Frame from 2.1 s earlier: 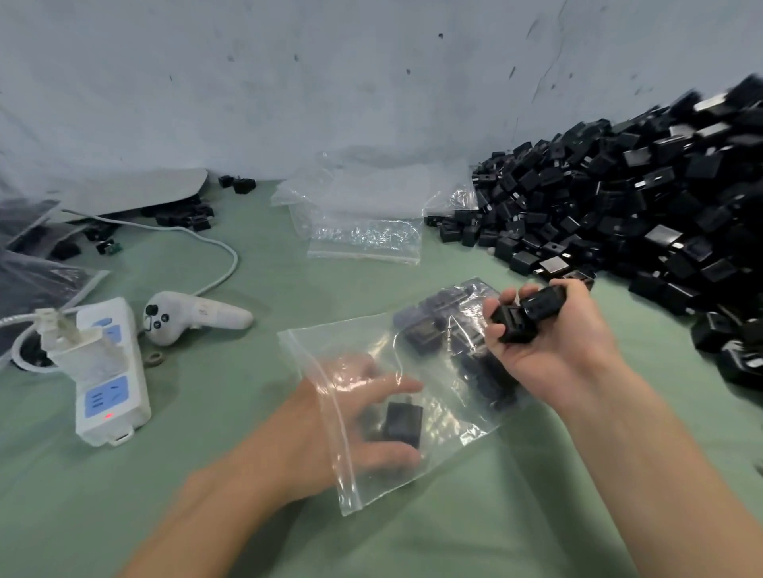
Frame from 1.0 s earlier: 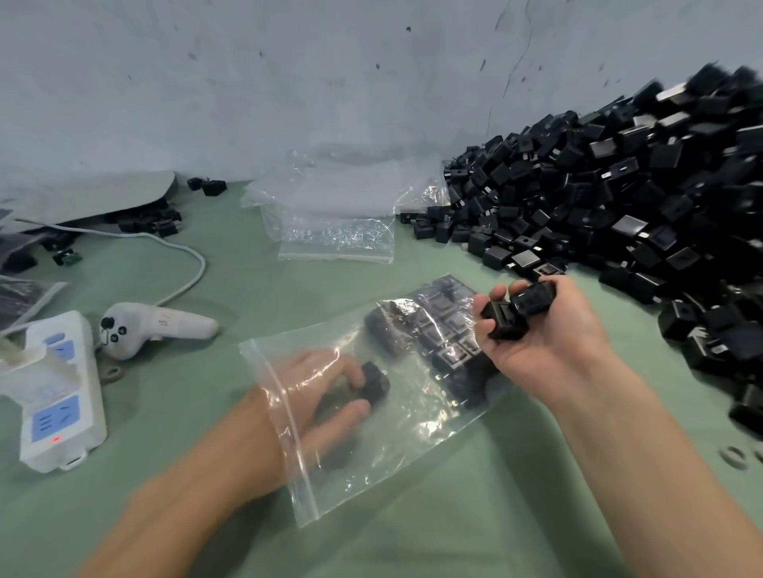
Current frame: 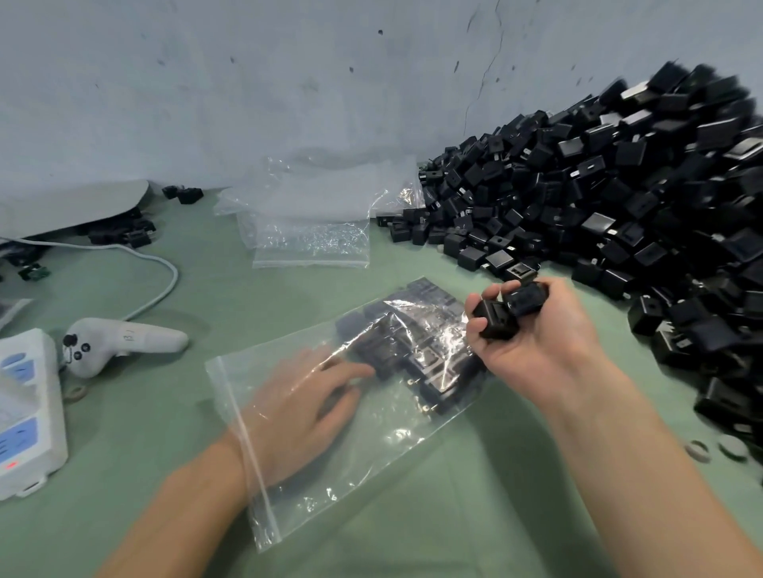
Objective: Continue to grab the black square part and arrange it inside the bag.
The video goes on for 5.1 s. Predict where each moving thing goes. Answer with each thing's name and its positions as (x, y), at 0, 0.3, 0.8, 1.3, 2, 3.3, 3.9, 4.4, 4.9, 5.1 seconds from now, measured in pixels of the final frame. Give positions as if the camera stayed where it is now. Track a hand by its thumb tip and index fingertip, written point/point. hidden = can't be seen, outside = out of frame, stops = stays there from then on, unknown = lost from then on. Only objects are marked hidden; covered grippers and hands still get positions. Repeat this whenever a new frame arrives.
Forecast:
clear zip bag: (352, 399) (352, 397) (358, 417) (350, 403) (354, 402) (351, 399) (342, 412) (342, 412) (342, 407) (345, 402)
black square charger shell: (526, 298) (512, 280) (343, 328) (173, 409) (268, 416) (371, 389) hidden hidden hidden hidden
black square charger shell: (495, 318) (485, 308) (393, 362) (399, 357) (430, 339) (464, 306) (311, 347) (175, 433) (301, 431) (307, 434)
left hand: (359, 386)/(379, 368) (296, 392)/(332, 397) (344, 356)/(349, 308) (208, 399)/(168, 394) (262, 441)/(276, 415) (391, 407)/(379, 397) (271, 400)/(271, 335) (183, 460)/(177, 435) (304, 470)/(307, 410) (296, 466)/(315, 414)
right hand: (515, 284)/(504, 286) (523, 264)/(491, 278) (347, 303)/(339, 315) (364, 291)/(342, 308) (404, 284)/(382, 293) (457, 300)/(442, 272) (286, 342)/(316, 329) (315, 324)/(313, 309) (358, 365)/(299, 339) (332, 387)/(272, 360)

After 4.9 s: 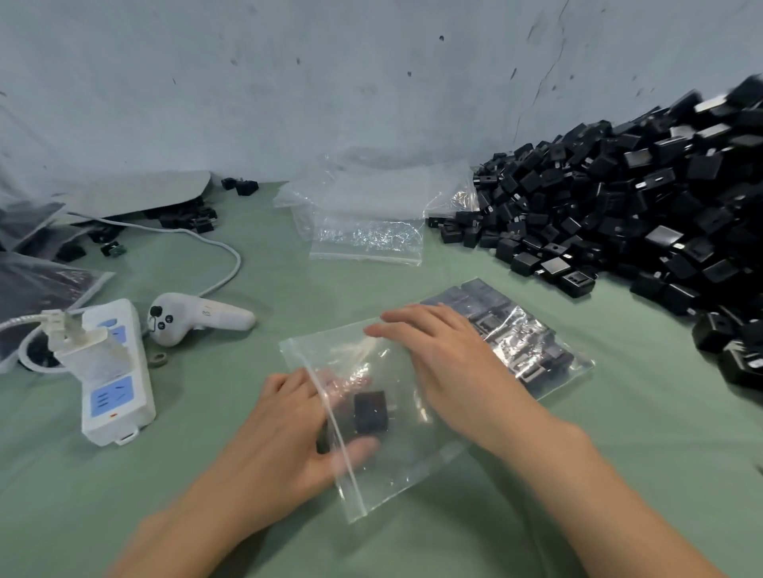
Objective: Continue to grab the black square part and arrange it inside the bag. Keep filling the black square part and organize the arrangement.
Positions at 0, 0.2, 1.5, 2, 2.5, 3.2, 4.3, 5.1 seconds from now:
clear zip bag: (417, 391) (421, 386) (439, 362) (438, 367) (412, 389) (423, 384) stops
right hand: (422, 356)/(369, 326) (399, 373)/(345, 343) (352, 369)/(329, 378) (347, 374)/(328, 382) (451, 303)/(428, 279) (615, 283)/(605, 281) (644, 287)/(640, 281) (645, 285)/(638, 277)

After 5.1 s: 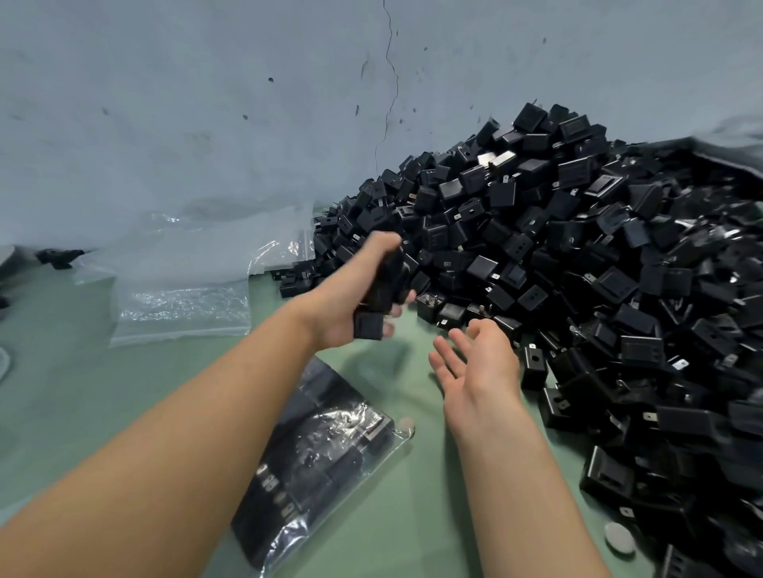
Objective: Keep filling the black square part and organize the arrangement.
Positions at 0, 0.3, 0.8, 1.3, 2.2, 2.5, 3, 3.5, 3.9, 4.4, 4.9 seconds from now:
clear zip bag: (274, 477) (274, 477) (274, 477) (274, 477) (220, 514) (215, 521) (176, 538) outside outside outside outside
black square charger shell: (387, 259) (316, 253) (192, 333) outside outside (74, 484) (61, 494) stops
black square charger shell: (370, 324) (348, 335) (306, 367) (254, 407) (308, 392) (311, 386) (298, 395) (258, 405) (17, 536) outside (76, 572)
black square charger shell: hidden (357, 261) (279, 328) (186, 408) (243, 384) (245, 379) (233, 388) (190, 403) (204, 398) (221, 394) (234, 391)
black square charger shell: hidden (379, 271) (284, 352) (168, 453) (227, 420) (230, 415) (217, 424) (171, 445) (193, 437) (218, 429) (230, 427)
black square charger shell: (379, 296) (333, 295) (280, 359) (214, 438) (267, 414) (270, 408) (258, 418) (217, 433) (233, 427) (252, 420) (264, 419)
left hand: (406, 239)/(409, 277) (326, 222)/(379, 251) (287, 348)/(277, 290) outside outside/(122, 528) (133, 485)/(160, 449) (97, 531)/(127, 481) outside outside outside/(48, 574) outside/(72, 576)
right hand: (463, 327)/(455, 318) (394, 310)/(361, 303) (262, 312)/(223, 297) (214, 377)/(194, 362) (275, 366)/(251, 348) (285, 359)/(251, 348) (260, 362)/(242, 346) (228, 371)/(187, 368) (70, 455)/(53, 446) (217, 384)/(213, 362) (229, 386)/(225, 358)

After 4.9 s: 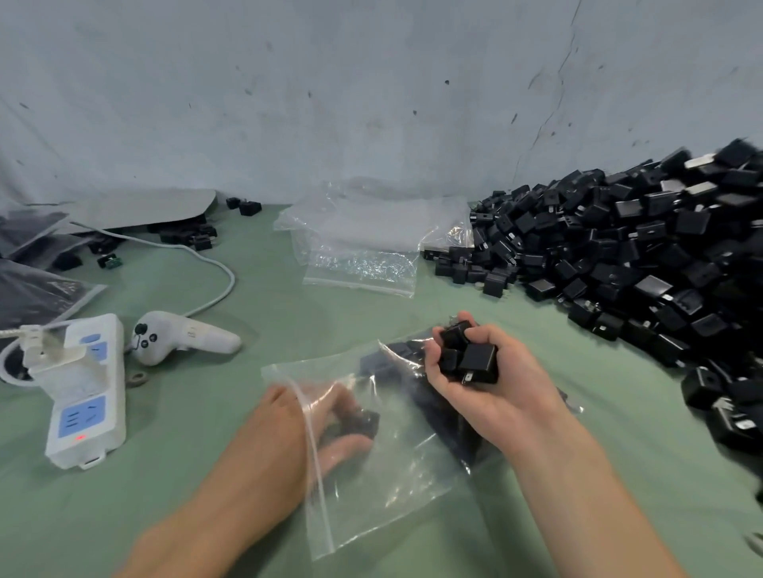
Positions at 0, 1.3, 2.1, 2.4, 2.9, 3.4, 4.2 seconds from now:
clear zip bag: (405, 425) (417, 437) (401, 430) (403, 429) (405, 436) (405, 436) (394, 437)
black square charger shell: (457, 335) (312, 370) (350, 444) (400, 416) hidden hidden hidden
black square charger shell: (449, 361) (351, 405) (428, 358) (430, 365) (390, 365) (280, 414) (331, 463)
black square charger shell: (479, 362) (377, 412) (463, 356) (464, 366) (428, 368) (359, 402) (473, 361)
left hand: (371, 444)/(354, 427) (328, 381)/(332, 350) (328, 470)/(345, 439) (382, 447)/(392, 403) (269, 381)/(294, 372) (282, 439)/(286, 390) (300, 504)/(320, 486)
right hand: (457, 330)/(451, 309) (319, 366)/(311, 355) (438, 318)/(424, 318) (439, 338)/(431, 323) (402, 343)/(384, 324) (324, 382)/(296, 350) (455, 331)/(444, 320)

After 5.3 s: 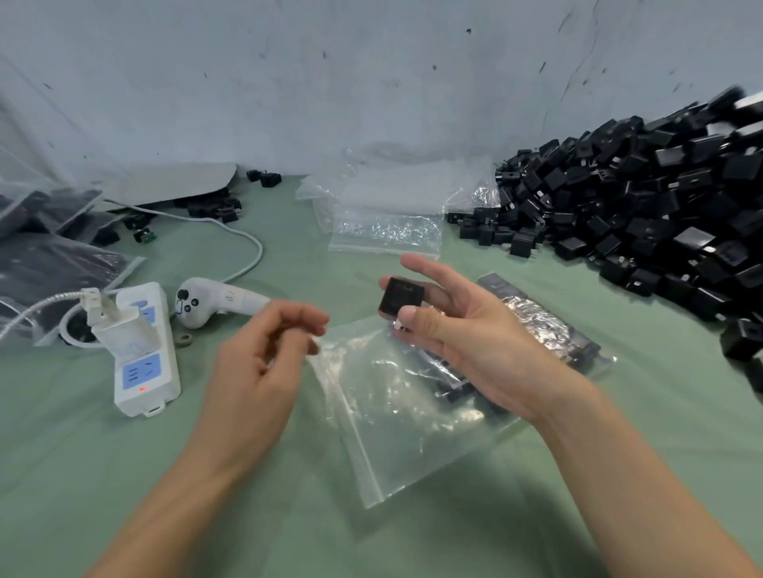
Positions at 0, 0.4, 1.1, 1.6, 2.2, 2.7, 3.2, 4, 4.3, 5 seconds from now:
black square charger shell: (402, 299) (333, 334) (322, 409) (384, 412) (455, 416) (477, 404) (482, 405) hidden hidden hidden
left hand: (304, 333)/(329, 323) (338, 349)/(341, 311) (334, 433)/(328, 405) (384, 443)/(392, 429) (442, 421)/(436, 398) (460, 404)/(407, 409) (356, 262)/(354, 273) (546, 240)/(509, 225) (520, 239)/(496, 225) (530, 254)/(518, 232)
right hand: (402, 312)/(399, 259) (328, 349)/(330, 305) (352, 388)/(317, 394) (346, 378)/(338, 387) (470, 283)/(445, 272) (499, 298)/(480, 288) (573, 288)/(560, 268) (599, 273)/(587, 264) (605, 278)/(593, 267) (604, 271)/(594, 261)

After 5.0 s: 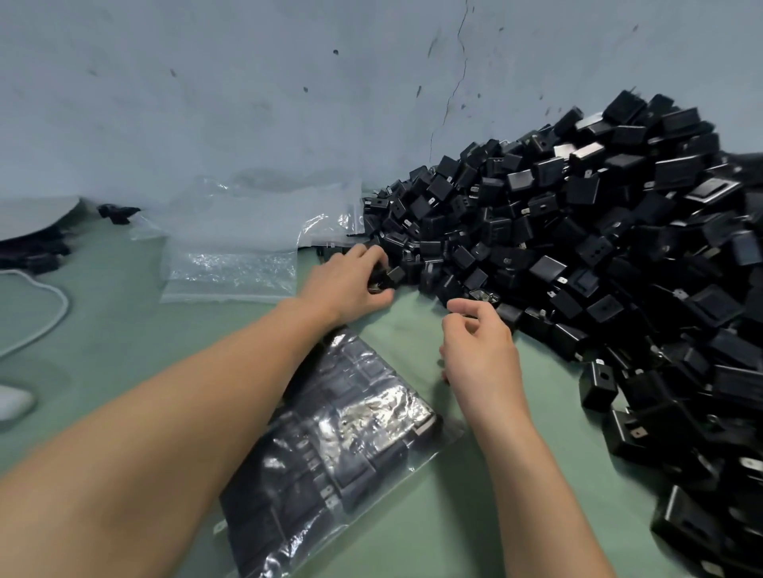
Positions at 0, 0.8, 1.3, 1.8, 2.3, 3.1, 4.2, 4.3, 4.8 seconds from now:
clear zip bag: (268, 465) (268, 465) (268, 465) (259, 498) (239, 502) (233, 505) (195, 516) (194, 518) (185, 527)
black square charger shell: (381, 277) (158, 257) outside (31, 527) (25, 517) (50, 505) (68, 450) (72, 446) (75, 450)
bunch of black charger shells: (364, 274) (194, 342) (192, 402) (276, 379) (282, 378) (281, 383) (285, 386) (286, 386) (227, 401)
left hand: (394, 292)/(382, 267) (170, 267)/(195, 270) outside (51, 527)/(76, 504) outside/(75, 556) (51, 560)/(136, 501) (101, 519)/(144, 432) (103, 514)/(147, 431) outside
right hand: (450, 316)/(438, 304) (250, 287)/(182, 286) (206, 356)/(193, 327) (281, 342)/(272, 311) (286, 342)/(268, 316) (285, 343)/(268, 320) (289, 340)/(273, 320) (288, 342)/(275, 319) (224, 350)/(210, 329)

